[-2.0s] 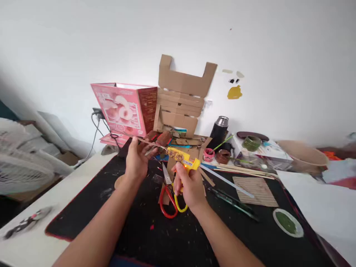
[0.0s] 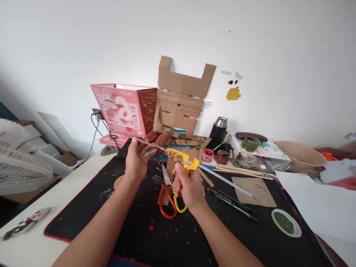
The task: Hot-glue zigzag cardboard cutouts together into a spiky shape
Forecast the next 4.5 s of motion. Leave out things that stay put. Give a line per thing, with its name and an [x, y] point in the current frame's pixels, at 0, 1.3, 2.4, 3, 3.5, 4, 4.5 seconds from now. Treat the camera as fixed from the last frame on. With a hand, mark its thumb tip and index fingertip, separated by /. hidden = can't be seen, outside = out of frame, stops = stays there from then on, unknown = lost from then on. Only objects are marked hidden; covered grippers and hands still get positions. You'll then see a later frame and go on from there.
yellow hot glue gun: [183, 159] [183, 159] [178, 163] [151, 192] [143, 199] [145, 204] [145, 204]
spiky zigzag cardboard cutout: [150, 144] [149, 144] [143, 141] [138, 140] [147, 143] [154, 144] [158, 145]
left hand: [136, 137]/[143, 141] [135, 137]/[143, 141] [128, 134]/[135, 139] [121, 133]/[130, 137] [132, 135]/[140, 138] [149, 139]/[152, 138] [156, 143]/[154, 138]
right hand: [177, 162]/[173, 175] [177, 162]/[174, 176] [170, 165]/[168, 179] [155, 196]/[158, 191] [146, 203]/[150, 192] [175, 165]/[177, 160] [178, 164]/[178, 162]

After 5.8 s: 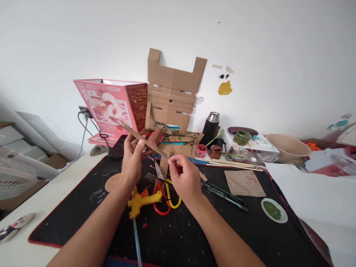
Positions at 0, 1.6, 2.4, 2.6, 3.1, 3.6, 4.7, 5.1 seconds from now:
spiky zigzag cardboard cutout: [143, 139] [135, 137] [129, 137] [129, 137] [135, 138] [137, 137] [141, 142] [164, 164]
left hand: [143, 138]/[142, 134] [134, 135]/[131, 129] [123, 133]/[124, 133] [121, 133]/[126, 135] [130, 135]/[131, 133] [140, 137]/[136, 132] [131, 132]/[148, 130] [154, 152]/[171, 156]

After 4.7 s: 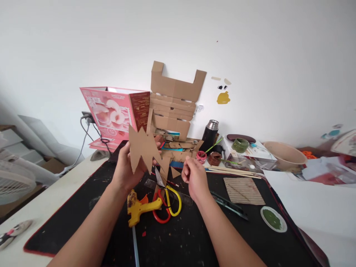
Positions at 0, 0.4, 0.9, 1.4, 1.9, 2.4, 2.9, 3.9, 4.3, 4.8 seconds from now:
spiky zigzag cardboard cutout: [144, 148] [166, 170] [185, 161] [189, 159] stops
left hand: [135, 139]/[151, 137] [156, 158]/[172, 163] [162, 152]/[169, 164] [166, 166]/[163, 180] [165, 167]/[162, 180] [168, 168]/[159, 172] [167, 166]/[160, 174] [164, 156]/[163, 171] [167, 160]/[161, 174] [165, 157]/[162, 172]
right hand: [186, 155]/[186, 165] [183, 156]/[178, 167] [195, 152]/[192, 155] [202, 151]/[198, 154] stops

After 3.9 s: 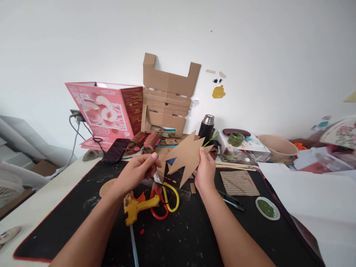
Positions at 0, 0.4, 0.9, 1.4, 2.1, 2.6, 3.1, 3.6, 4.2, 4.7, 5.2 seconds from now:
left hand: [160, 152]/[159, 169] [163, 157]/[158, 171] [160, 153]/[159, 169] [163, 158]/[157, 171] [163, 158]/[158, 170] [159, 154]/[159, 166] [162, 159]/[158, 172] [158, 154]/[158, 164] [164, 159]/[160, 172] stops

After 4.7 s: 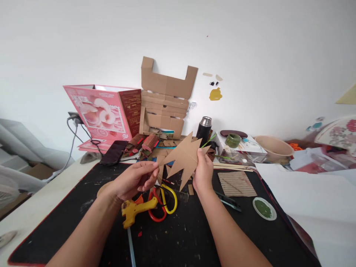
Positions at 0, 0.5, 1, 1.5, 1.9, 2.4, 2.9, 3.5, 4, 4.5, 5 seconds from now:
spiky zigzag cardboard cutout: [185, 156] [185, 156] [184, 156] [185, 155] [180, 159] [164, 160] [166, 155] [165, 158] [177, 149] stops
left hand: [160, 163]/[155, 177] [161, 161]/[153, 170] [161, 165]/[156, 170] [158, 165]/[154, 170] [157, 153]/[156, 167] [165, 163]/[162, 168] [158, 154]/[163, 165] [159, 156]/[165, 168] [161, 159]/[163, 158] [161, 160]/[160, 155] [161, 161]/[160, 154]
right hand: [199, 148]/[194, 150] [199, 147]/[194, 151] [199, 147]/[194, 151] [199, 147]/[193, 152] [194, 148]/[188, 150] [178, 154]/[176, 167] [172, 154]/[176, 173] [170, 157]/[171, 172] [182, 151]/[182, 165] unknown

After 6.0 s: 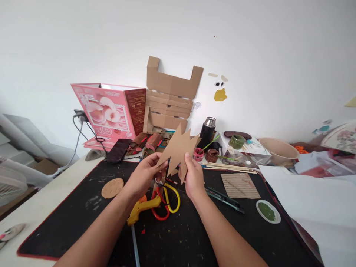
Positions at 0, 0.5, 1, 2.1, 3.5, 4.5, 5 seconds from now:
spiky zigzag cardboard cutout: [179, 148] [178, 149] [178, 150] [178, 151] [185, 147] [187, 147] [188, 146]
left hand: [172, 162]/[168, 162] [171, 159]/[167, 158] [169, 158]/[164, 159] [166, 160]/[166, 158] [158, 148]/[157, 159] [161, 159]/[161, 158] [156, 155]/[159, 154]

